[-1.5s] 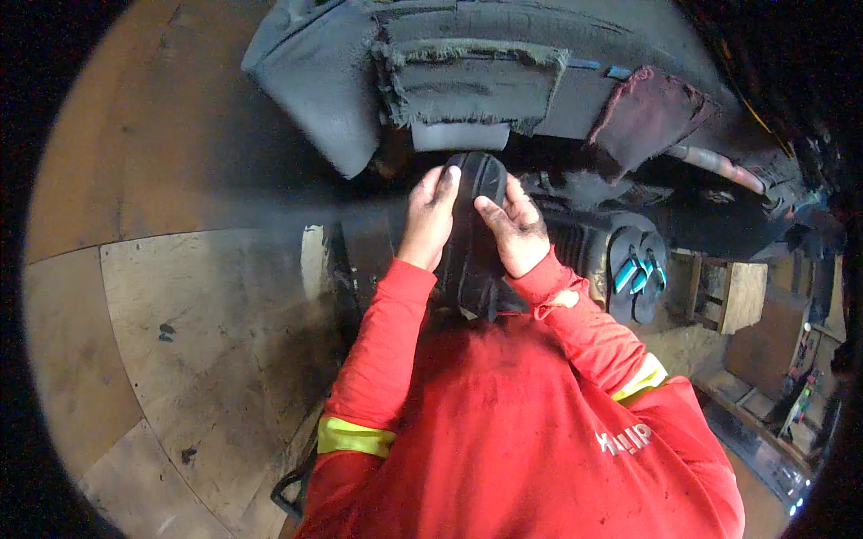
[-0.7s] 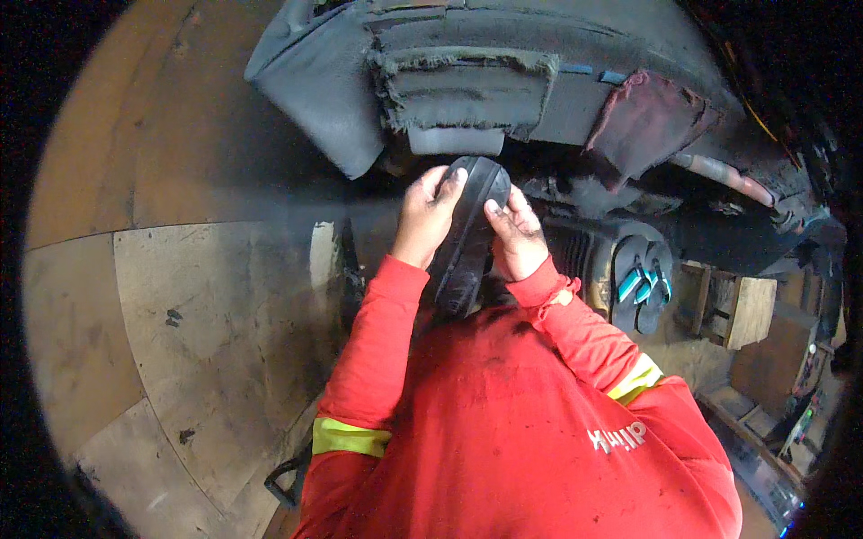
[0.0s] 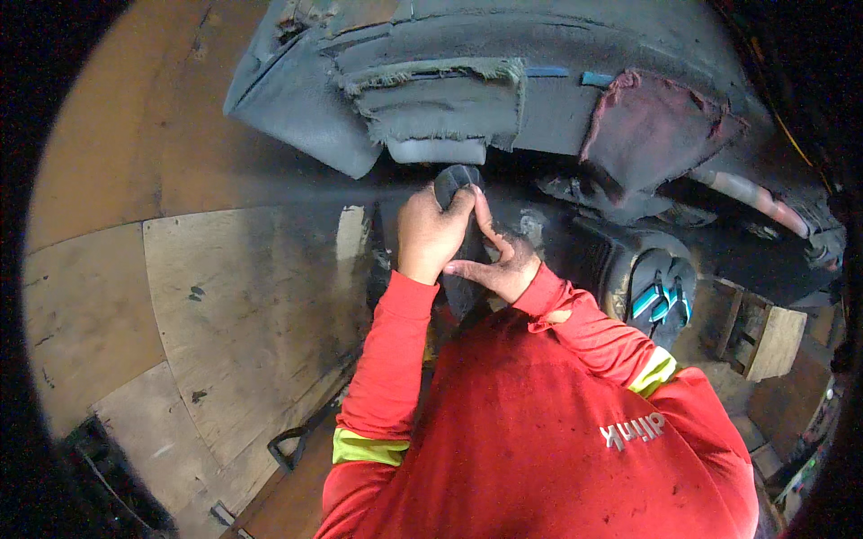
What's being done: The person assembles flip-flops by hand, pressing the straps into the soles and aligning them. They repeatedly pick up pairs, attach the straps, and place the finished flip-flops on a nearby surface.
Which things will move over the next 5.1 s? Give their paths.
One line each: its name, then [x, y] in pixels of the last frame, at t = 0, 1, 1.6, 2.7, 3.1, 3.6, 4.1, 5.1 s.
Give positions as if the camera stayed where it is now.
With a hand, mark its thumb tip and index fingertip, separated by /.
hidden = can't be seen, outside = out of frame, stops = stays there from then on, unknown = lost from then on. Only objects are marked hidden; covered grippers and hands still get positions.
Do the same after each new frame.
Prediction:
black flip-flop with red-pink strap: [462, 236] [463, 212] [479, 194] [453, 236] [460, 248] [440, 239] [468, 253] [504, 283]
left hand: [470, 187]/[461, 193] [471, 202]/[457, 203] [471, 202]/[465, 186] [453, 182]/[456, 176] [452, 223]/[449, 199] [436, 206]/[418, 191] [426, 227]/[424, 212] [436, 286]/[447, 269]
right hand: [449, 278]/[476, 187] [470, 257]/[471, 192] [488, 244]/[470, 186] [456, 208]/[458, 185] [473, 230]/[475, 204] [471, 193]/[469, 176] [476, 236]/[486, 207] [470, 358]/[478, 327]

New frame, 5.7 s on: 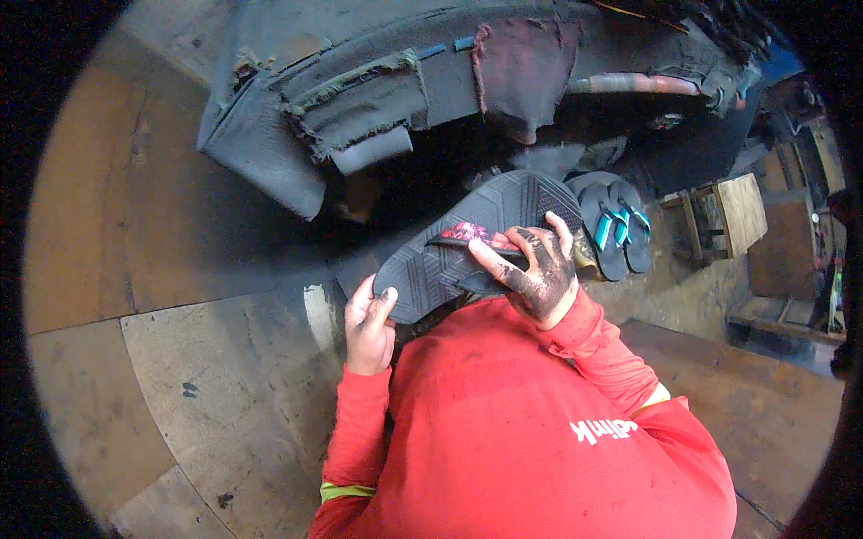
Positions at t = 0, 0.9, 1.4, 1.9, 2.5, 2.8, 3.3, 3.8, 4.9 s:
black flip-flop with red-pink strap: [472, 245] [406, 225] [426, 301] [412, 294] [416, 274] [432, 263] [441, 260] [449, 252] [434, 276]
left hand: [391, 291]/[393, 266] [379, 348]/[341, 286] [346, 308]/[390, 297] [365, 249]/[402, 231] [407, 207]/[380, 176] [416, 198]/[399, 172] [418, 210]/[386, 177] [427, 203]/[394, 170] [393, 263]/[391, 236]
right hand: [509, 265]/[476, 248] [494, 144]/[507, 71] [450, 230]/[438, 220] [421, 205]/[408, 199] [389, 193]/[383, 199] [404, 185]/[399, 196] [402, 185]/[394, 189] [410, 184]/[405, 187] [412, 245]/[425, 171]

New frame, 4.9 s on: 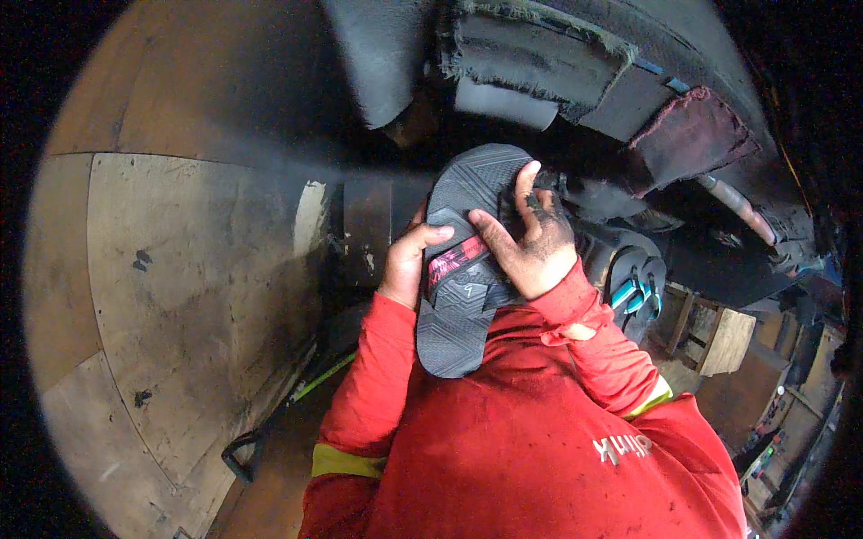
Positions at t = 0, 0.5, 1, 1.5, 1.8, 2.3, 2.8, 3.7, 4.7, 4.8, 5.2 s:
black flip-flop with red-pink strap: [468, 259] [467, 252] [489, 237] [505, 212] [581, 94] [587, 87] [584, 86] outside stops
black flip-flop with blue-pink strap: hidden hidden hidden hidden hidden hidden hidden hidden [464, 186] [466, 179] [469, 208]
left hand: [444, 231]/[451, 196] [483, 206]/[466, 153] [506, 182]/[477, 137] [493, 261]/[472, 200] [559, 213]/[491, 129] [584, 189]/[530, 90] [599, 212]/[533, 130] [509, 109]/[524, 85] [480, 179]/[459, 155] [484, 166]/[461, 144] [483, 153]/[464, 157]
right hand: [474, 224]/[534, 157] [477, 186]/[480, 155] [496, 159]/[486, 149] [539, 180]/[563, 110] [690, 136]/[737, 98] [602, 229]/[627, 159] [663, 263]/[675, 156] unknown

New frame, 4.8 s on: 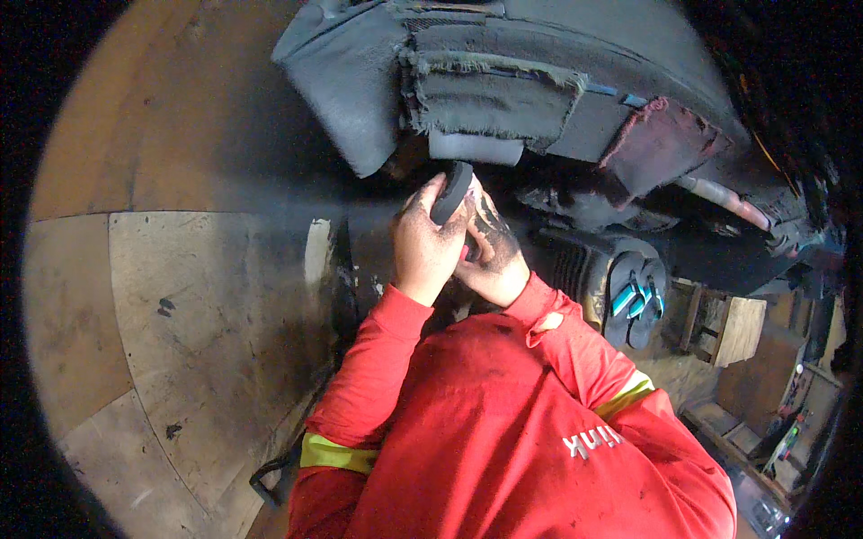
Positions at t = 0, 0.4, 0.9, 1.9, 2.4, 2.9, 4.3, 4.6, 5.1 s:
black flip-flop with blue-pink strap: [454, 213] [461, 238] [464, 211] [471, 224] [451, 211] [457, 214] [435, 234] [428, 244] [436, 226]
left hand: [467, 202]/[445, 182] [467, 188]/[451, 193] [478, 197]/[458, 178] [487, 245]/[448, 197] [476, 195]/[452, 184] [478, 218]/[450, 195] [438, 270]/[402, 238] [481, 277]/[415, 209] [478, 254]/[428, 185]
right hand: [443, 257]/[460, 183] [452, 266]/[454, 201] [461, 265]/[461, 198] [461, 245]/[457, 207] [460, 262]/[455, 207] [469, 250]/[452, 221] [469, 253]/[468, 211] [458, 192]/[441, 185] [464, 189]/[445, 191]

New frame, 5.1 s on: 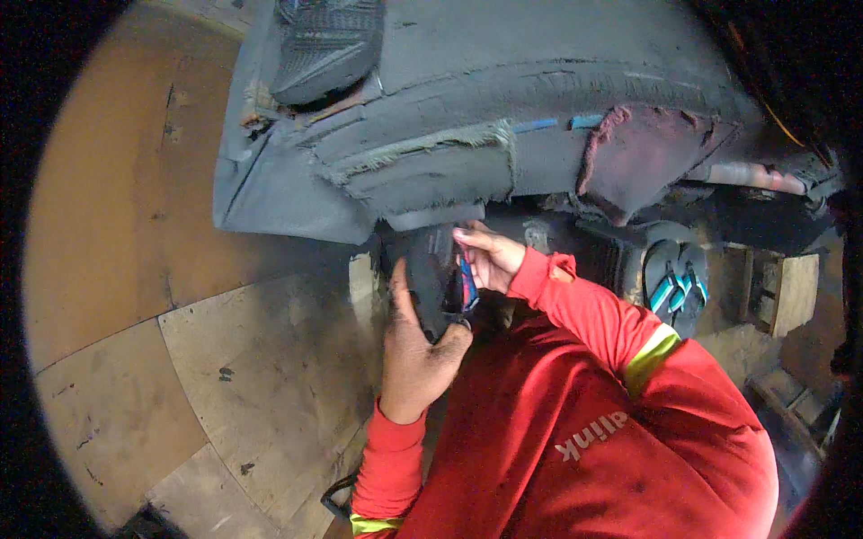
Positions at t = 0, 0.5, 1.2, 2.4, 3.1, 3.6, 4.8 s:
black flip-flop with blue-pink strap: [437, 276] [468, 261] [440, 338] [439, 272] [452, 273] [464, 318] [470, 259]
left hand: [459, 318]/[405, 257] [478, 291]/[443, 241] [456, 430]/[392, 361] [428, 326]/[404, 277] [455, 312]/[420, 261] [473, 389]/[446, 351] [486, 267]/[462, 233]
right hand: [458, 233]/[445, 233] [492, 230]/[476, 249] [464, 286]/[472, 231] [467, 227]/[461, 244] [468, 228]/[474, 208] [481, 333]/[495, 228] [489, 288]/[469, 240]

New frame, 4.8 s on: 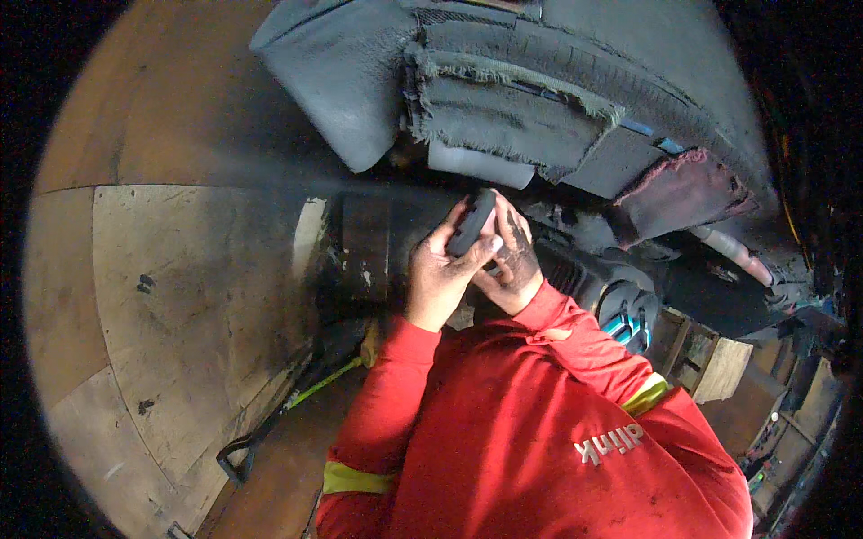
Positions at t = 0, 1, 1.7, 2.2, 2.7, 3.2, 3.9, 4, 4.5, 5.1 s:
black flip-flop with blue-pink strap: [472, 229] [479, 216] [448, 288] [492, 226] [467, 216] [465, 221] [481, 235] [478, 244] [457, 212] [459, 216]
left hand: [493, 242]/[472, 201] [487, 224]/[474, 200] [479, 213]/[472, 207] [485, 254]/[478, 207] [483, 212]/[460, 194] [488, 197]/[465, 197] [462, 258]/[441, 228] [458, 273]/[440, 243] [477, 215]/[455, 192] [472, 209]/[451, 195]
right hand: [474, 267]/[481, 209] [480, 252]/[475, 210] [464, 261]/[451, 222] [497, 253]/[489, 211] [461, 255]/[464, 219] [462, 276]/[467, 228] [519, 250]/[495, 225] [525, 222]/[493, 226] [482, 188]/[460, 190] [484, 196]/[460, 203]

